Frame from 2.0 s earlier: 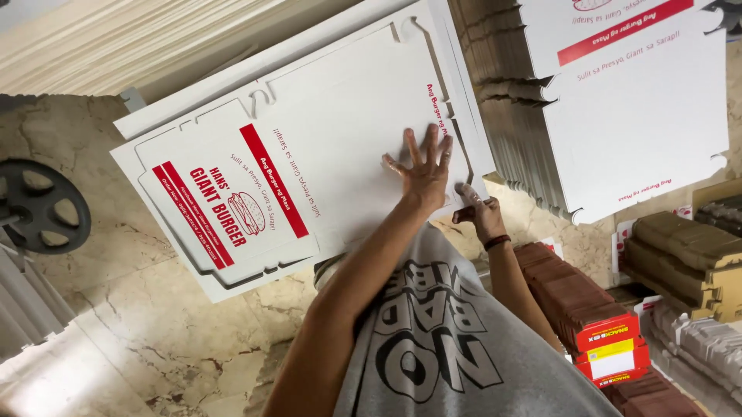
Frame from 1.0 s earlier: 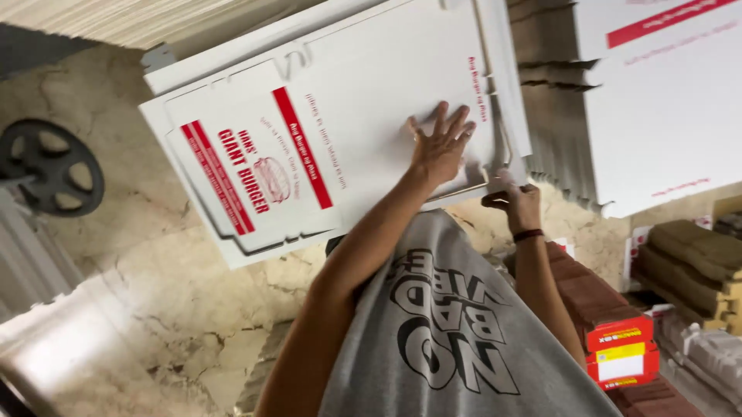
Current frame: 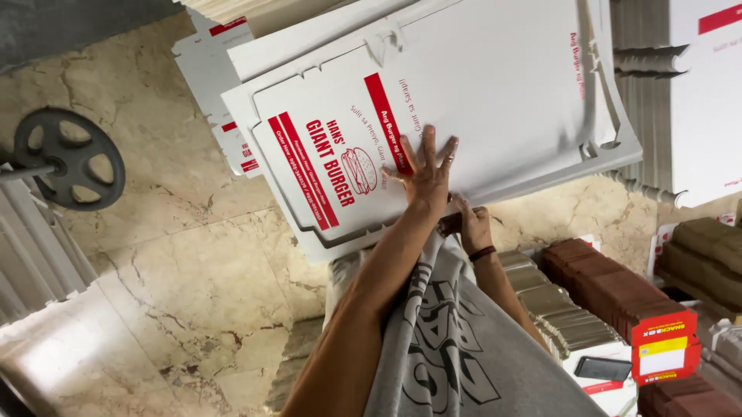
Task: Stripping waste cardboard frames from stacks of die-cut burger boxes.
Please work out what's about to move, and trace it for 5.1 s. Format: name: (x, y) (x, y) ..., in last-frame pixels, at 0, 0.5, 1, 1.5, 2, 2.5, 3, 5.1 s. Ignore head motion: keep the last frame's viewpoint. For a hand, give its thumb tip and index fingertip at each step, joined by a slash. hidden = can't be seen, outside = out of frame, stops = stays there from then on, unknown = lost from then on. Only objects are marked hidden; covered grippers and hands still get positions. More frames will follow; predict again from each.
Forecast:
white cardboard waste frame: (470, 206) (462, 204) (435, 121) (423, 109) (449, 104) (468, 119) (479, 122) (609, 186)
bunch of die-cut burger box blanks: (423, 127) (441, 97) (415, 121) (404, 117) (414, 114) (428, 119) stops
left hand: (430, 187)/(453, 138) (435, 180)/(450, 136) (264, 92)/(250, 65) (277, 103)/(220, 92) (311, 216)/(310, 217) (288, 220)/(280, 215) (253, 200)/(239, 192) (54, 255)/(8, 238)
right hand: (452, 193)/(444, 221) (460, 193)/(448, 199) (610, 130)/(627, 127) (603, 113)/(609, 108) (604, 62)/(600, 63) (628, 40)/(637, 36) (644, 23)/(647, 27) outside

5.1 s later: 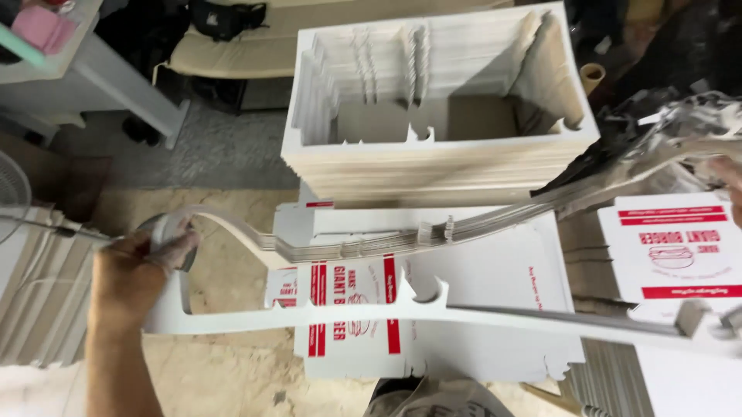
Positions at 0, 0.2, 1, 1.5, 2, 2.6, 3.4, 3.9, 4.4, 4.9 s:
white cardboard waste frame: (429, 272) (421, 156) (424, 111) (431, 90) (431, 114) stops
bunch of die-cut burger box blanks: (435, 307) (435, 307) (435, 307) (435, 307) (435, 307) (422, 295) (435, 294) (385, 285) (508, 300) (733, 331)
left hand: (194, 235)/(181, 225) (190, 128)/(176, 117) (300, 119)/(279, 129) (301, 168)/(309, 157) (301, 186)/(275, 145) (310, 317)/(297, 303) (265, 291)/(267, 270) (251, 269)/(252, 252) (447, 229)/(424, 201) (739, 184)/(732, 163)
right hand: (694, 102)/(738, 137) (708, 13)/(738, 39) (558, 75)/(580, 78) (549, 163)/(554, 154) (557, 172)/(568, 143) (534, 303)/(550, 302) (579, 342)/(571, 333) (608, 318)/(598, 306) (685, 406)/outside outside

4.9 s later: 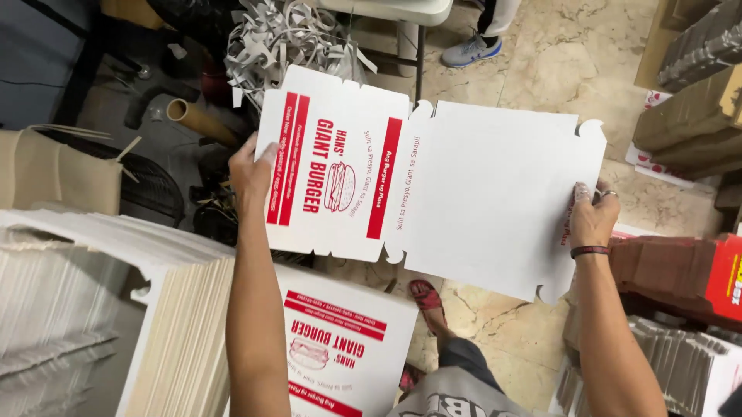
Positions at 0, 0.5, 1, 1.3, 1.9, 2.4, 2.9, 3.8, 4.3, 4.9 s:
bunch of die-cut burger box blanks: (427, 185) (413, 184) (414, 174) (422, 172) (395, 205) stops
bunch of printed burger box sheets with borders: (336, 353) (336, 353) (336, 353) (336, 353) (319, 377) (327, 373) (312, 402) (333, 404) (349, 405) outside
left hand: (286, 146)/(267, 132) (311, 188)/(296, 179) (314, 190)/(289, 204) (318, 212)/(302, 211) outside outside outside outside outside (395, 334)/(341, 327)
right hand: (576, 184)/(587, 179) (525, 208)/(545, 205) (528, 201)/(543, 199) (523, 209)/(532, 212) (404, 286)/(404, 274) (405, 284)/(419, 277) (358, 339)/(372, 319) (439, 324)/(436, 312) (443, 300)/(437, 300) (421, 346)/(430, 315)

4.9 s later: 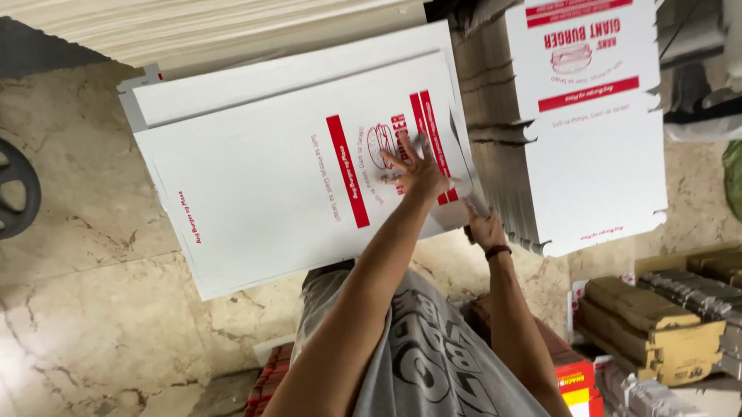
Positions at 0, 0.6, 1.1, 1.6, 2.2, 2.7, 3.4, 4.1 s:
bunch of printed burger box sheets with borders: (311, 174) (313, 172) (316, 183) (318, 169) (355, 149) (361, 160) (339, 169) (340, 163)
left hand: (449, 184)/(423, 132) (428, 170)/(410, 129) (371, 122)/(367, 73) (409, 152)/(426, 120) (425, 166)/(431, 100) (430, 168)/(419, 120) (330, 231)/(358, 197) (342, 230)/(383, 225)
right hand: (452, 212)/(471, 205) (456, 232)/(464, 200) (443, 93)/(457, 119) (414, 95)/(448, 106) (420, 74)/(424, 62) (387, 75)/(388, 56) (380, 246)/(373, 250) (363, 236)/(361, 245)

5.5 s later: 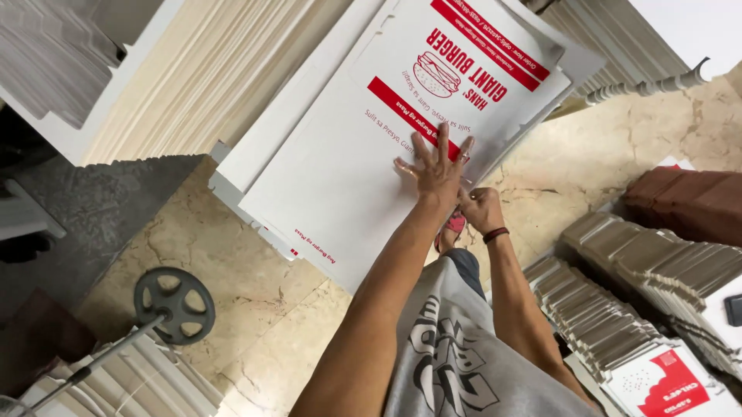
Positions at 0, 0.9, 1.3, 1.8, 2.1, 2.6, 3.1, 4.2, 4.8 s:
bunch of printed burger box sheets with borders: (400, 133) (400, 130) (403, 132) (414, 144) (407, 148) (396, 133) (393, 139) (443, 50) (370, 145)
left hand: (448, 180)/(469, 135) (424, 195)/(452, 157) (431, 190)/(449, 156) (367, 278)/(372, 232) (350, 268)/(373, 228) (345, 262)/(371, 224) (350, 251)/(368, 224) (324, 123)/(298, 98) (336, 263)/(320, 257)
right hand: (458, 181)/(466, 206) (460, 184)/(462, 205) (457, 183)/(465, 199) (411, 274)/(408, 264) (379, 285)/(387, 288) (382, 277)/(389, 293) (362, 292)/(376, 308) (524, 167)/(514, 158) (378, 45)/(371, 23)

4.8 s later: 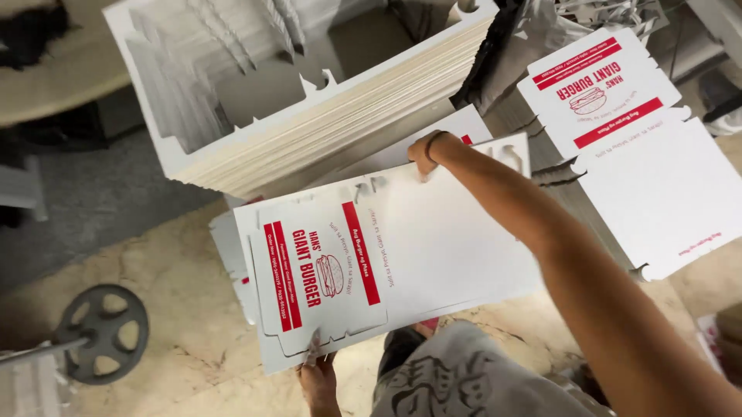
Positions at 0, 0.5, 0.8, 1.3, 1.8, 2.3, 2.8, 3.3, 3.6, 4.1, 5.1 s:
bunch of printed burger box sheets with borders: (388, 249) (379, 252) (378, 252) (376, 242) (372, 234) (367, 240) (377, 233) (386, 232) (387, 232) (378, 234) (372, 236)
left hand: (317, 343)/(303, 332) (327, 354)/(336, 374) (420, 270)/(413, 258) (485, 213)/(482, 177) (477, 213)/(481, 174) (502, 251)/(506, 216) (508, 248)/(504, 212) (513, 260)/(512, 219) (517, 248)/(508, 213) (499, 248)/(512, 210) (496, 234)/(507, 207)
right hand: (421, 182)/(420, 166) (510, 197)/(518, 193) (504, 212)/(513, 202) (487, 177)/(487, 175) (490, 183)/(500, 188) (519, 245)/(533, 247) (527, 240)/(528, 259) (531, 250)/(529, 274) (532, 248)/(527, 269) (514, 243)/(516, 253) (525, 241)/(526, 250)

